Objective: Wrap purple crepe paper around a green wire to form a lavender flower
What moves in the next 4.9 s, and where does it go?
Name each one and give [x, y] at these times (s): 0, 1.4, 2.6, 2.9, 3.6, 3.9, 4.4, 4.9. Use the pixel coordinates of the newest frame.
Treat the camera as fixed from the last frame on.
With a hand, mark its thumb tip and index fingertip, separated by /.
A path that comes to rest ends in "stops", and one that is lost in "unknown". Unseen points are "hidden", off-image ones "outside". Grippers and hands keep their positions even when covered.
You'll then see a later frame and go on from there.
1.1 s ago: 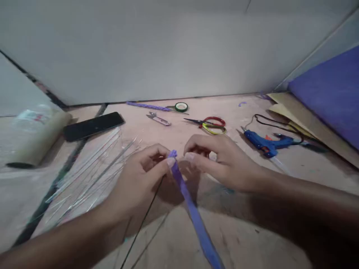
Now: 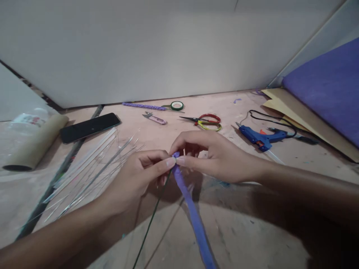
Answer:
purple crepe paper strip: [191, 205] [197, 214] [199, 182] [175, 157] [180, 155] [181, 163] [172, 170] [172, 169]
green wire stem: [151, 220] [147, 238] [118, 256] [180, 222] [198, 209] [208, 204] [178, 177] [225, 147]
left hand: [180, 161]/[174, 175] [180, 175]/[178, 176] [172, 165]/[168, 183] [176, 159]/[175, 182] [164, 158]/[160, 175] [167, 166]/[160, 182] [171, 171]/[161, 186] [172, 165]/[163, 184]
right hand: [176, 161]/[171, 160] [171, 167]/[181, 168] [167, 170]/[180, 174] [176, 162]/[188, 170] [173, 162]/[177, 168] [174, 170]/[175, 173] [178, 170]/[181, 183] [183, 172]/[173, 169]

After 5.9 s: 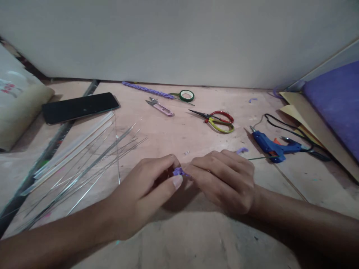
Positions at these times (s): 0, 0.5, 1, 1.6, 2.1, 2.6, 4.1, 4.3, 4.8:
purple crepe paper strip: [179, 173] [185, 173] [179, 171] [181, 169] [180, 153] [182, 147] [208, 191] [209, 189] [205, 184]
green wire stem: [254, 158] [245, 150] [252, 155] [260, 167] [202, 257] [174, 254] [179, 165] [181, 167] [173, 210]
left hand: [184, 174]/[174, 190] [180, 171]/[166, 197] [183, 177]/[176, 189] [178, 159]/[172, 198] [189, 161]/[180, 173] [197, 171]/[185, 154] [179, 165]/[176, 144] [185, 168]/[175, 145] [188, 167]/[190, 196]
right hand: [196, 179]/[186, 173] [198, 175]/[185, 169] [195, 173]/[184, 168] [197, 172]/[185, 176] [179, 169]/[184, 148] [181, 164]/[191, 146] [184, 163]/[190, 138] [185, 160]/[192, 138] [184, 159]/[187, 138]

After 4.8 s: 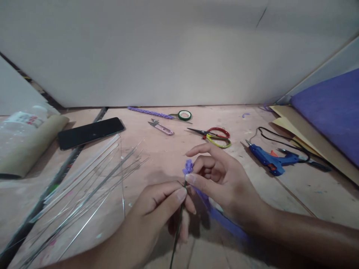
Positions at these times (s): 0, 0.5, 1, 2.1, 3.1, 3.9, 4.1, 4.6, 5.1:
purple crepe paper strip: [206, 203] [203, 206] [204, 214] [195, 216] [192, 220] [199, 216] [200, 214] [212, 210] [209, 212]
green wire stem: [177, 232] [178, 181] [178, 182] [176, 182] [175, 183] [176, 185] [177, 185] [183, 186] [158, 226]
left hand: [190, 186]/[194, 216] [185, 186]/[184, 205] [178, 187]/[181, 209] [177, 184]/[183, 182] [175, 187]/[182, 184] [176, 186]/[182, 176] [176, 189]/[183, 175] [185, 188]/[183, 185] [188, 189]/[184, 208]
right hand: [186, 178]/[187, 159] [183, 179]/[186, 159] [184, 179]/[187, 158] [182, 176]/[183, 161] [222, 124]/[219, 106] [175, 184]/[185, 200] [177, 180]/[184, 201] [181, 180]/[194, 194] [177, 181]/[187, 194]

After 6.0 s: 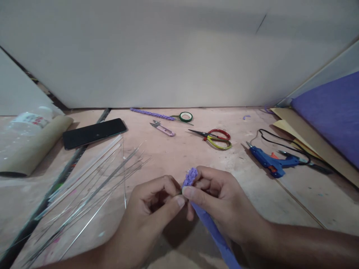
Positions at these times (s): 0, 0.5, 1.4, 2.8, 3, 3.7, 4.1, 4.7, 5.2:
purple crepe paper strip: [206, 220] [213, 225] [210, 219] [184, 174] [194, 173] [188, 177] [186, 180] [187, 175] [187, 176]
green wire stem: [181, 194] [182, 198] [180, 189] [219, 206] [226, 215] [204, 184] [207, 186] [214, 179] [214, 178]
left hand: [192, 196]/[183, 217] [192, 198]/[181, 216] [189, 193]/[184, 213] [181, 169]/[174, 169] [183, 175]/[183, 175] [178, 171]/[170, 188] [177, 183]/[181, 177] [175, 175]/[176, 181] [175, 175]/[166, 193]
right hand: [176, 191]/[187, 199] [175, 196]/[188, 203] [178, 186]/[187, 198] [181, 179]/[187, 183] [185, 182]/[188, 183] [187, 182]/[188, 184] [188, 184]/[187, 184] [189, 178]/[189, 180] [190, 178]/[188, 179]

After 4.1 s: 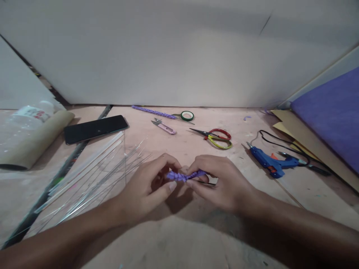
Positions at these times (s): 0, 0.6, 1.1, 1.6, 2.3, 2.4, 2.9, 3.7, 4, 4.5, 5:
purple crepe paper strip: [186, 177] [188, 172] [188, 173] [185, 175] [188, 182] [194, 183] [189, 180] [190, 180] [191, 189] [191, 184] [189, 182]
green wire stem: [208, 183] [215, 176] [215, 176] [214, 174] [208, 185] [203, 181] [197, 186] [210, 183] [252, 186] [183, 176] [182, 176]
left hand: [178, 180]/[182, 174] [176, 171]/[176, 178] [176, 171]/[166, 189] [180, 179]/[180, 178] [179, 180]/[179, 184] [177, 176]/[177, 182] [181, 187]/[182, 188] [177, 180]/[178, 185] [182, 179]/[179, 189] [179, 178]/[182, 176] [177, 170]/[172, 184]
right hand: [189, 181]/[187, 181] [190, 175]/[190, 177] [191, 175]/[189, 176] [191, 178]/[189, 179] [190, 188]/[183, 173] [190, 195]/[182, 173] [195, 173]/[188, 179] [190, 183]/[187, 185] [189, 184]/[188, 185] [188, 184]/[185, 183] [190, 182]/[184, 179]

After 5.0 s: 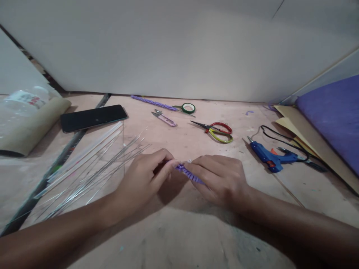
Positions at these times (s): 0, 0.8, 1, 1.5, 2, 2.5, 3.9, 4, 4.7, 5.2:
purple crepe paper strip: [188, 173] [192, 169] [189, 170] [182, 169] [186, 168] [186, 170] [183, 171] [184, 170] [183, 166] [180, 166]
green wire stem: [182, 167] [182, 165] [180, 166] [189, 171] [199, 166] [191, 169] [245, 175] [244, 171] [242, 163] [186, 166]
left hand: [176, 161]/[172, 174] [176, 164]/[177, 169] [175, 162]/[174, 171] [173, 159]/[164, 182] [175, 163]/[166, 178] [175, 163]/[168, 178] [176, 164]/[163, 184] [176, 165]/[168, 181] stops

